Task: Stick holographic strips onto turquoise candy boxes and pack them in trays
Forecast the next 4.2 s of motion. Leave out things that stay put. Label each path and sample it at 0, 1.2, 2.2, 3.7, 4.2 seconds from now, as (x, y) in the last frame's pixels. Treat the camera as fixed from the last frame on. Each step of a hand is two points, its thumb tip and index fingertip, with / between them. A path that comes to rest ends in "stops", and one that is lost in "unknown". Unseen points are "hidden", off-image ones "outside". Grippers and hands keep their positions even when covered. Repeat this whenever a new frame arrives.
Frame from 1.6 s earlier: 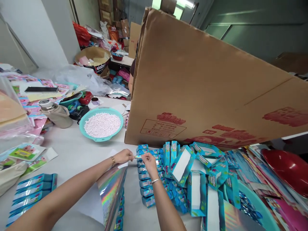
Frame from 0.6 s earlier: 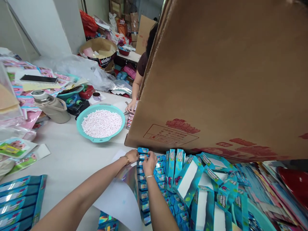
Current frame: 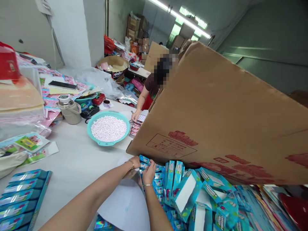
holographic sticker sheet: (126, 204) outside outside outside outside
left hand: (140, 166)/(138, 165) (106, 186)/(97, 194) (69, 206)/(68, 220) (88, 197)/(106, 201) (119, 198)/(113, 208)
right hand: (149, 168)/(149, 160) (129, 175)/(131, 173) (132, 168)/(130, 163) (131, 229)/(132, 227) (130, 190)/(131, 192)

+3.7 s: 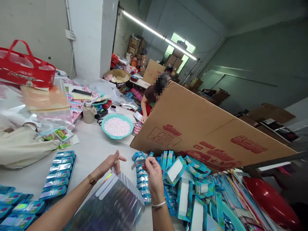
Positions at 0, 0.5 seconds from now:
holographic sticker sheet: (110, 205) (109, 196)
left hand: (121, 153)/(127, 162) (135, 159)/(131, 167)
right hand: (146, 159)/(146, 162) (141, 156)/(140, 159)

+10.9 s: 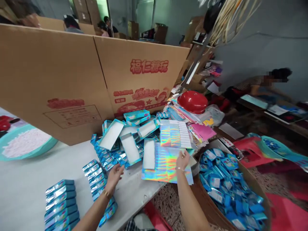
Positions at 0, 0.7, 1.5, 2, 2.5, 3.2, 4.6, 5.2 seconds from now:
turquoise display tray: (130, 148) outside (19, 215) stops
stack of turquoise candy boxes: (61, 194) (61, 194) (61, 194) (56, 203) (18, 216) (34, 209) (46, 190) (46, 190)
left hand: (125, 164)/(122, 164) outside (19, 227)/(29, 213) (29, 213)/(41, 198) outside outside/(5, 213) (35, 166)/(31, 162) unknown
right hand: (181, 150)/(183, 151) (119, 181)/(121, 178) (64, 198)/(79, 183) (54, 194)/(63, 183) (3, 209)/(21, 194) (9, 204)/(25, 190) unknown

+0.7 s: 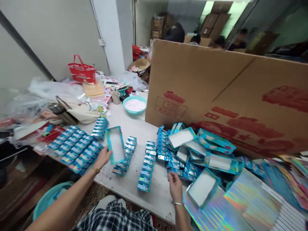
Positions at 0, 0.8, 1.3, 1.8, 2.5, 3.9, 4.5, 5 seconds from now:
turquoise display tray: (116, 145) (118, 134) stops
stack of turquoise candy boxes: (130, 146) (130, 146) (129, 145) (117, 135) (119, 137) (124, 132) stops
left hand: (113, 151)/(115, 149) (118, 140)/(121, 137) (123, 138)/(126, 135) (109, 128)/(113, 126) (113, 129)/(115, 129) (135, 118)/(134, 115) unknown
right hand: (169, 174)/(169, 173) (137, 147)/(143, 145) (133, 139)/(136, 137) (119, 127)/(123, 126) (120, 127)/(124, 126) unknown

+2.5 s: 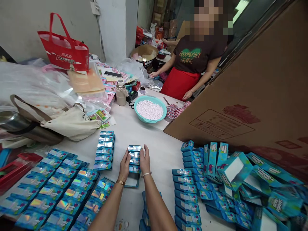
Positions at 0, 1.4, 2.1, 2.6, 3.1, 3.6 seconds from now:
stack of turquoise candy boxes: (134, 158) (135, 146) stops
stack of turquoise candy boxes: (147, 209) hidden hidden hidden (168, 213) (154, 211)
left hand: (130, 154)/(129, 148) (166, 137)/(161, 129) unknown

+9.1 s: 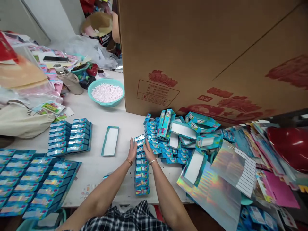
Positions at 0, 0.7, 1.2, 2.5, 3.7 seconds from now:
stack of turquoise candy boxes: hidden (117, 138) (101, 134) (109, 133) (114, 133)
left hand: (136, 141)/(132, 138) (116, 133)/(118, 131) (101, 128)/(103, 126) (113, 144)/(108, 132) unknown
right hand: (144, 144)/(146, 138) (118, 136)/(126, 128) unknown

